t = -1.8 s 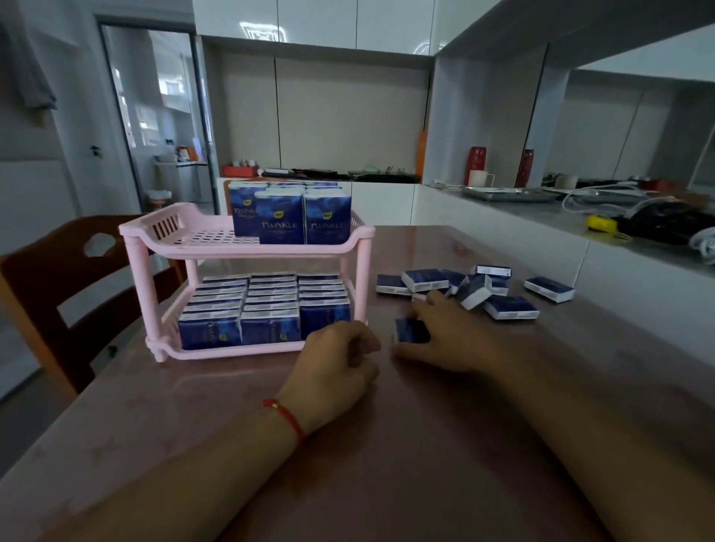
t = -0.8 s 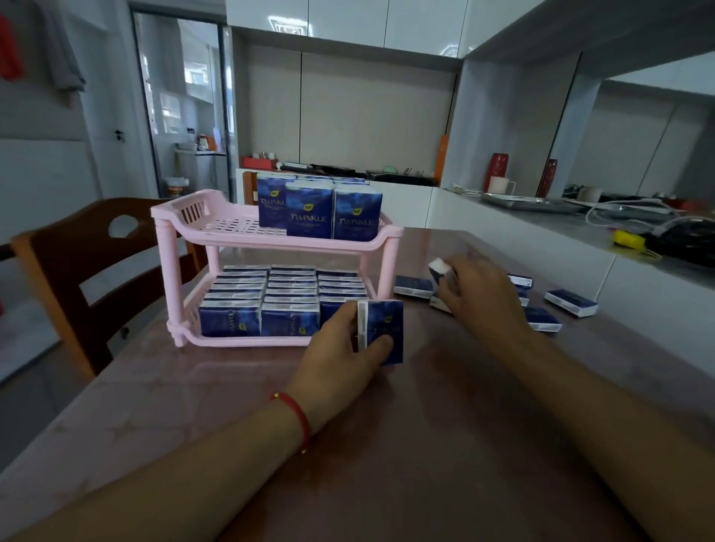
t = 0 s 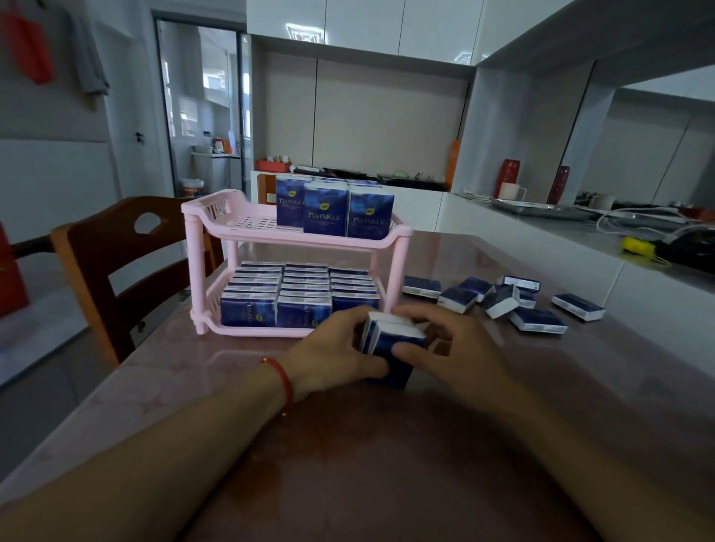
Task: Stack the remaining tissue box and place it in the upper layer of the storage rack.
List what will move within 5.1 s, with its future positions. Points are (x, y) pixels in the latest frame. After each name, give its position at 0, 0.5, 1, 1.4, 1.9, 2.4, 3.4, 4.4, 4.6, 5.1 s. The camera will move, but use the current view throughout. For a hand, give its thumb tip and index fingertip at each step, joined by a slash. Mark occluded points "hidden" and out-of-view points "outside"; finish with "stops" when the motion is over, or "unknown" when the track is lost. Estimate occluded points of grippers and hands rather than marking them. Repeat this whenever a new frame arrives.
blue tissue pack: (377, 333) (351, 284) (273, 164) (291, 178) hidden hidden hidden hidden hidden hidden
blue tissue pack: (397, 354) (355, 321) (273, 192) (288, 206) (287, 206) (293, 206) stops
blue tissue pack: (502, 302) (502, 302) (502, 302) (502, 302) (502, 302) (502, 302) (494, 302) (452, 333) (446, 329) (424, 330)
blue tissue pack: (537, 321) (537, 321) (537, 321) (537, 321) (537, 321) (537, 321) hidden (519, 301) (492, 298) (461, 328)
left hand: (387, 369)/(390, 326) (354, 328)/(364, 281) (271, 193)/(277, 165) (286, 210)/(296, 172) (285, 205)/(284, 153) (443, 362)/(462, 339) (429, 361)/(447, 339) (442, 368)/(446, 316) (443, 340)/(428, 314) (428, 364)/(418, 314)
right hand: (395, 348)/(393, 308) (423, 309)/(401, 308) (402, 314)/(382, 315) (401, 313)/(379, 314) (407, 310)/(396, 315) (487, 321)/(506, 305) (496, 297)/(493, 296) (518, 319)/(511, 292) (505, 300)/(476, 284) (470, 296)/(448, 301)

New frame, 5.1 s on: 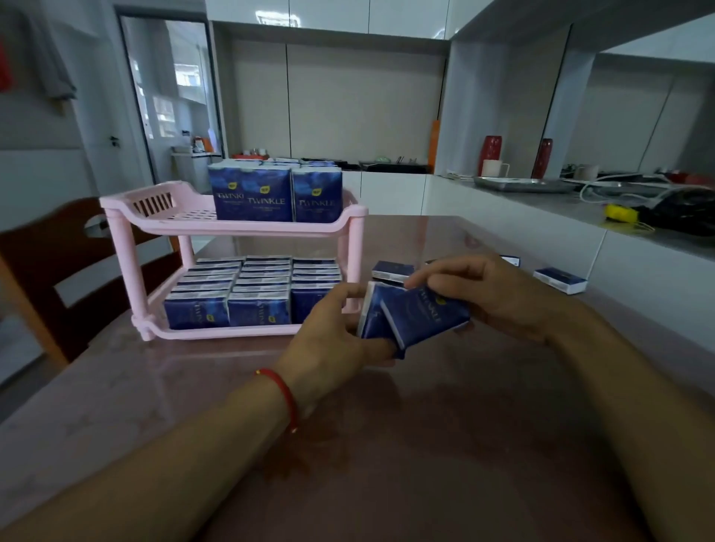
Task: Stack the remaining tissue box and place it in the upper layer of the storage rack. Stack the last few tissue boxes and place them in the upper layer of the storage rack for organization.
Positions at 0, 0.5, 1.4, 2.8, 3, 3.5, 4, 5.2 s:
blue tissue pack: (377, 318) (373, 323) (174, 123) hidden hidden hidden hidden hidden
blue tissue pack: (425, 313) (398, 334) (194, 170) (219, 191) stops
blue tissue pack: (431, 279) (431, 279) (431, 279) (431, 279) (423, 282) (410, 291) (370, 308) (339, 311)
blue tissue pack: (451, 265) (451, 265) (451, 265) (451, 265) (451, 265) (451, 265) (434, 269) (392, 310)
left hand: (392, 355)/(380, 301) (392, 356)/(378, 315) (192, 189)/(187, 142) (295, 259)/(305, 235) (391, 350)/(403, 325) (394, 332)/(386, 307) (378, 321)/(377, 307) (361, 327)/(361, 298)
right hand: (431, 278)/(409, 285) (396, 322)/(384, 295) (386, 267)/(344, 295) (421, 306)/(428, 283) (414, 302)/(426, 266) (423, 270)/(406, 275) (430, 283)/(434, 258) (415, 302)/(386, 279)

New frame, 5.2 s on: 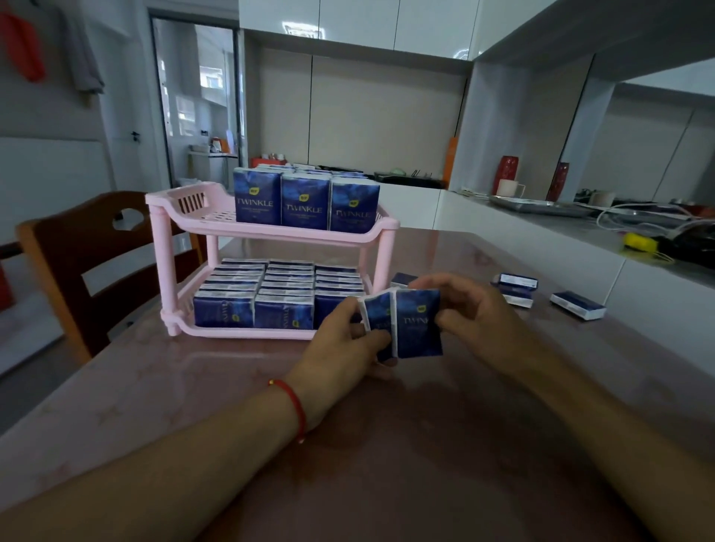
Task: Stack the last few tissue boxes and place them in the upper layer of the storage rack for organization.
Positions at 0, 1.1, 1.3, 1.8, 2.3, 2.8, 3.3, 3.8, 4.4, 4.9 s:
blue tissue pack: (378, 322) (148, 99) (153, 81) hidden hidden hidden hidden hidden hidden hidden
blue tissue pack: (418, 323) (213, 131) (175, 105) (216, 178) (224, 186) stops
blue tissue pack: (403, 280) (403, 280) (403, 280) (403, 280) (403, 280) (403, 280) (403, 280) (422, 294) (410, 333) (406, 329)
blue tissue pack: (515, 296) (515, 296) (515, 296) (515, 296) (515, 296) (515, 296) (515, 296) (515, 296) (515, 296) (486, 301)
left hand: (385, 338)/(385, 309) (156, 227)/(115, 197) (203, 264)/(146, 223) (223, 276)/(166, 227) (224, 278)/(167, 229) (209, 272)/(139, 217) (394, 358)/(412, 323) (389, 342)/(403, 306) (406, 350)/(404, 335) (403, 348)/(402, 327)
right hand: (440, 317)/(414, 293) (242, 131)/(240, 110) (190, 99)/(202, 88) (221, 172)/(226, 162) (230, 185)/(237, 172) (265, 121)/(262, 115) (432, 293)/(430, 274) (430, 282)/(433, 293) (506, 305)/(511, 293) (496, 290)/(493, 308)

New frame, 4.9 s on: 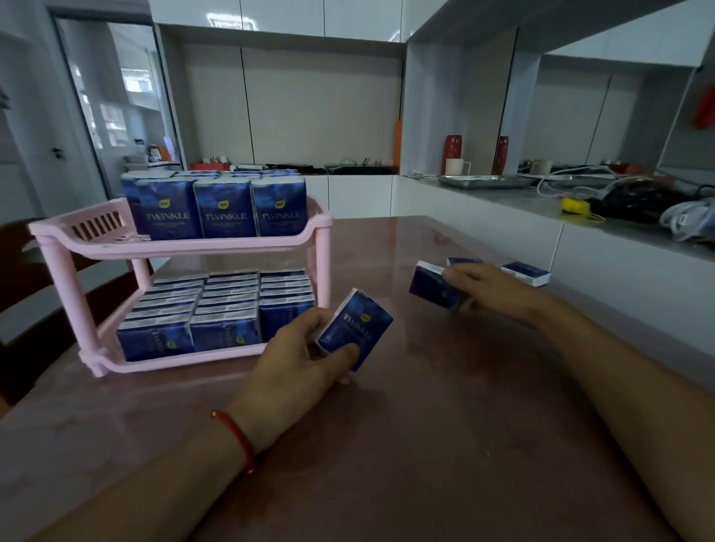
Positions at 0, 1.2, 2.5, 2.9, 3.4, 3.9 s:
blue tissue pack: (355, 329) (297, 326) hidden hidden hidden hidden
blue tissue pack: (437, 285) (311, 344) (138, 209) (127, 207) stops
left hand: (354, 348)/(351, 326) (325, 378)/(315, 309) (133, 293)/(44, 238) (140, 303)/(47, 241) (268, 346)/(279, 308) (469, 330)/(471, 296)
right hand: (444, 273)/(445, 290) (296, 350)/(300, 297) (131, 206)/(153, 174) (108, 199)/(125, 157) (449, 298)/(444, 291) (522, 280)/(530, 258)

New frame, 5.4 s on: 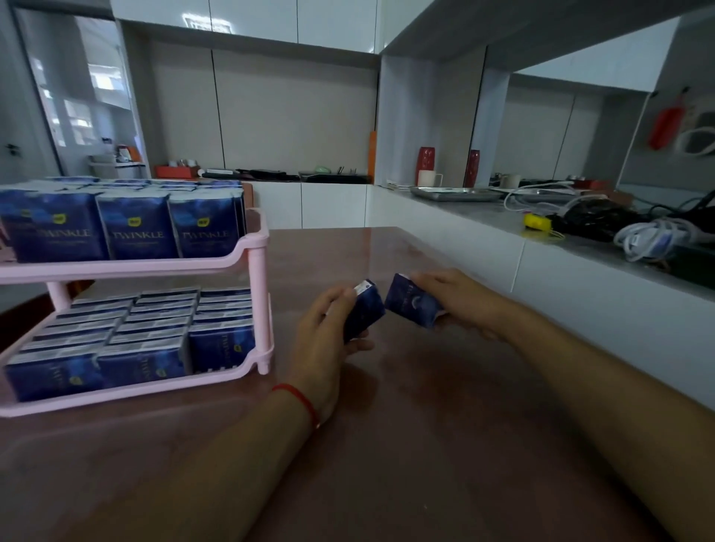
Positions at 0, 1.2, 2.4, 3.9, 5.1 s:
blue tissue pack: (361, 310) outside hidden hidden hidden
blue tissue pack: (412, 300) (63, 350) outside outside outside
left hand: (356, 298)/(362, 290) (25, 362)/(19, 285) outside (96, 168)/(107, 196) (104, 165)/(122, 175)
right hand: (411, 272)/(408, 298) (80, 328)/(94, 303) outside (121, 135)/(178, 190) (49, 147)/(90, 159)

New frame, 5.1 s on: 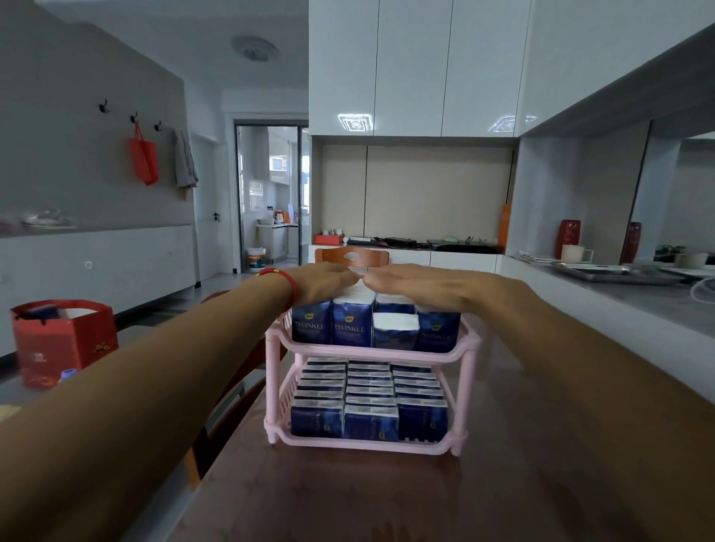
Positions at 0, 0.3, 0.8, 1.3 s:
left hand: (359, 273)/(358, 274) (360, 274)/(358, 277) (367, 275)/(361, 280) (368, 261)/(359, 261)
right hand: (361, 276)/(358, 272) (367, 299)/(372, 285) (368, 290)/(373, 283) (378, 280)/(377, 281)

